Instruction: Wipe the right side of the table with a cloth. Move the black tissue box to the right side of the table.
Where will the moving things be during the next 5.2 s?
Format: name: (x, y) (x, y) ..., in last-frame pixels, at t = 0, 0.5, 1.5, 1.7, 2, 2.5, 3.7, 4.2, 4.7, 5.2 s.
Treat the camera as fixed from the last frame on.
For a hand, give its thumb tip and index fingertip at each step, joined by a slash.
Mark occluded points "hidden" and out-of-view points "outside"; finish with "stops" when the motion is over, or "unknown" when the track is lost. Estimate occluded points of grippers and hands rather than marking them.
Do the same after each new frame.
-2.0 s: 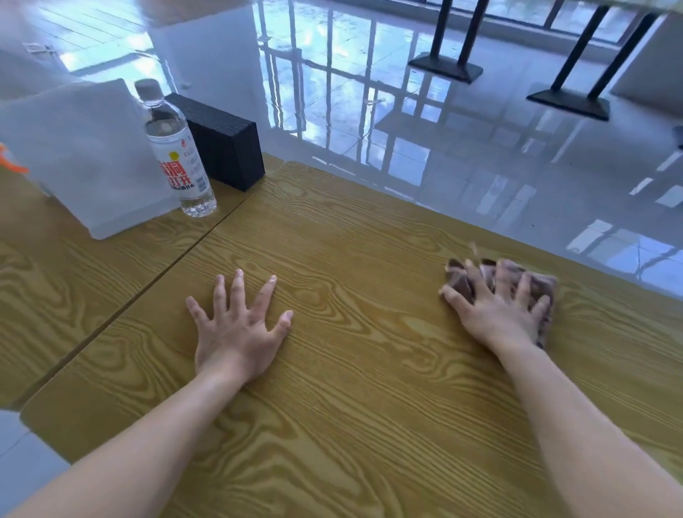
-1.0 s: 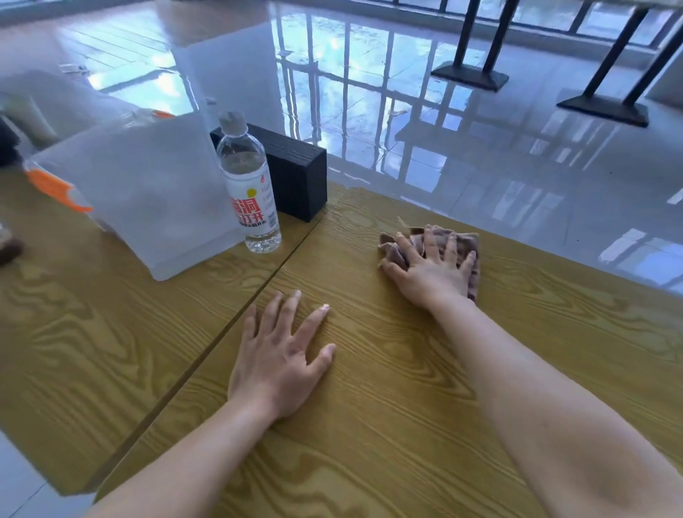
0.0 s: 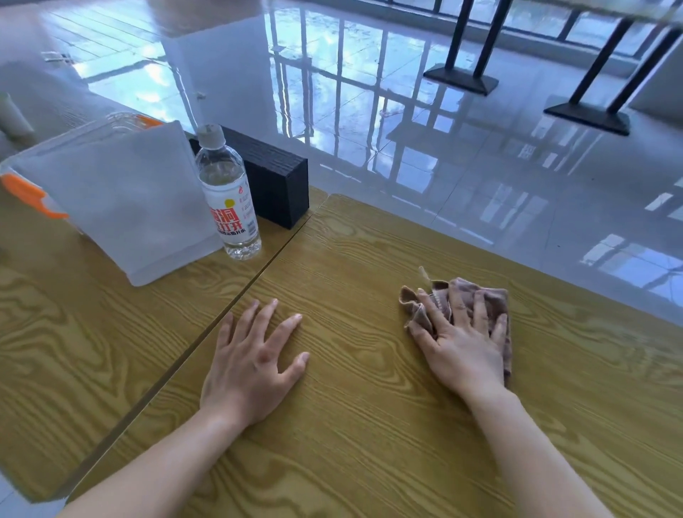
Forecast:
brown cloth: (464, 312) (545, 362) (295, 403) (306, 391) (278, 374) (199, 350) (153, 332) (97, 333) (117, 318) (117, 318)
left hand: (304, 353)/(296, 316) (297, 357)/(285, 331) (231, 444)/(222, 376) (270, 483)/(272, 402) (229, 450)/(234, 390) (120, 392)/(138, 349) (86, 366)/(92, 325) (93, 314)/(100, 267) (144, 249)/(141, 195) (182, 87)/(184, 53)
right hand: (411, 323)/(419, 291) (485, 381)/(500, 340) (271, 430)/(281, 367) (283, 461)/(290, 397) (257, 425)/(263, 378) (157, 380)/(171, 342) (99, 351)/(104, 311) (165, 312)/(172, 270) (228, 227)/(243, 204) (271, 150)/(287, 129)

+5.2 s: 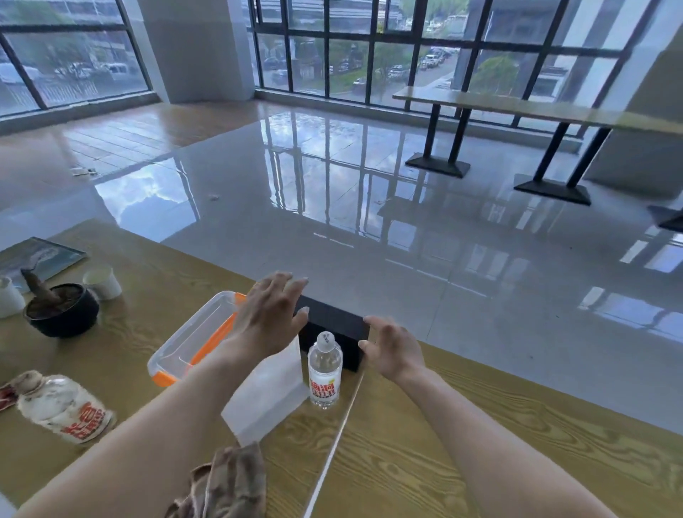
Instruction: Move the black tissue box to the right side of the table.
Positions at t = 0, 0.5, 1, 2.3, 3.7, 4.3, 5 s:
black tissue box: (332, 329) (329, 333) (333, 327) (511, 428) outside outside outside
left hand: (304, 310)/(300, 282) (296, 321)/(317, 299) (304, 317)/(324, 293) (496, 432)/(532, 393) outside outside outside
right hand: (361, 340)/(366, 317) (344, 348)/(361, 307) (356, 339)/(363, 313) (598, 505)/(612, 433) outside outside outside

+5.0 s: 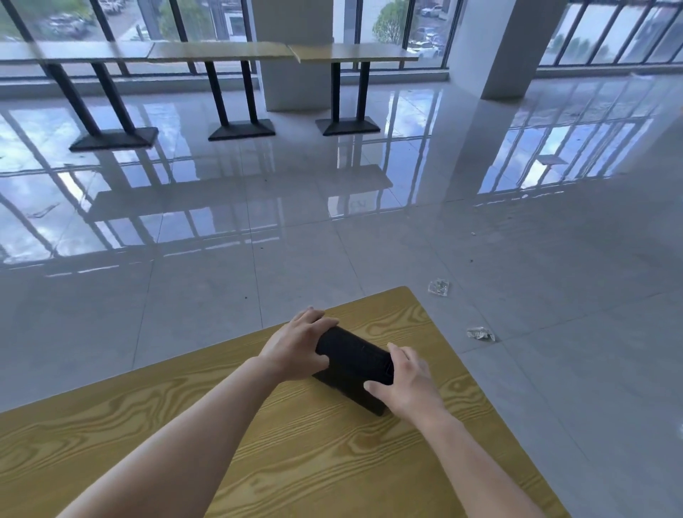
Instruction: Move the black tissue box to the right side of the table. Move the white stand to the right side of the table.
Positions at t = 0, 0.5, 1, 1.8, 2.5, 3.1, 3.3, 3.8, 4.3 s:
black tissue box: (352, 366) (333, 345) (364, 337) stops
left hand: (328, 355)/(338, 318) (252, 382)/(242, 336) outside outside unknown
right hand: (367, 377)/(391, 339) (313, 381)/(325, 336) (82, 508)/(113, 427) outside outside outside outside outside outside

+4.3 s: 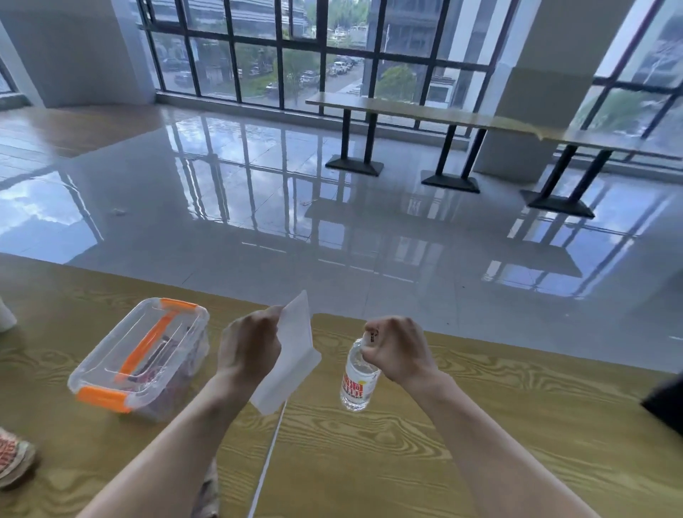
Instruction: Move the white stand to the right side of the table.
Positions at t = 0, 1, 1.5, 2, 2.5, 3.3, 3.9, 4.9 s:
white sign stand: (288, 352) (520, 413) (555, 428) (548, 439) (548, 440) outside outside outside
clear water bottle: (361, 374) (634, 478) (652, 489) (631, 483) (630, 483) (638, 471) stops
left hand: (261, 334)/(274, 327) (507, 383)/(527, 370) (543, 396)/(552, 389) (535, 405)/(546, 399) (536, 406)/(545, 404) (614, 494)/(637, 496) outside outside
right hand: (370, 347)/(378, 348) outside outside outside/(680, 442) (679, 467)/(678, 434) outside/(669, 511) outside outside

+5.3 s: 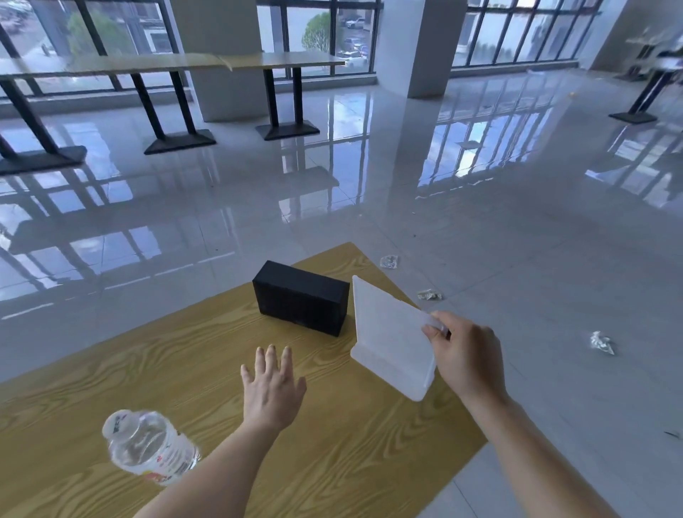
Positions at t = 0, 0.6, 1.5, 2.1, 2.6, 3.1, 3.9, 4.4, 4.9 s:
white sign stand: (392, 336) (388, 267) (377, 268) (367, 253) (361, 243) (356, 235) stops
left hand: (304, 373)/(285, 343) (297, 339)/(269, 324) (300, 340)/(273, 326) (298, 340)/(272, 327) stops
right hand: (429, 327)/(436, 327) (417, 258)/(423, 256) (397, 273)/(406, 274) (386, 255)/(397, 265) (378, 244)/(388, 253) (372, 234)/(381, 243) (371, 233)/(379, 241) (371, 238)/(377, 244) (365, 238)/(376, 241)

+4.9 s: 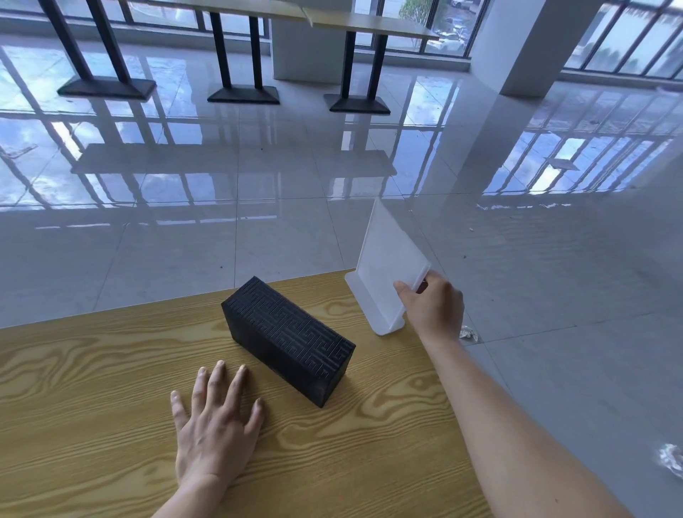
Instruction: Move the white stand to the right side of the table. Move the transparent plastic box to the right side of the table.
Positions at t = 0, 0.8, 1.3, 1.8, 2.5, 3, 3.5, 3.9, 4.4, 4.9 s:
left hand: (259, 401)/(241, 369) (259, 388)/(232, 352) (241, 431)/(203, 357) outside unknown
right hand: (397, 281)/(413, 288) (402, 339)/(417, 326) (359, 387)/(383, 324) outside unknown

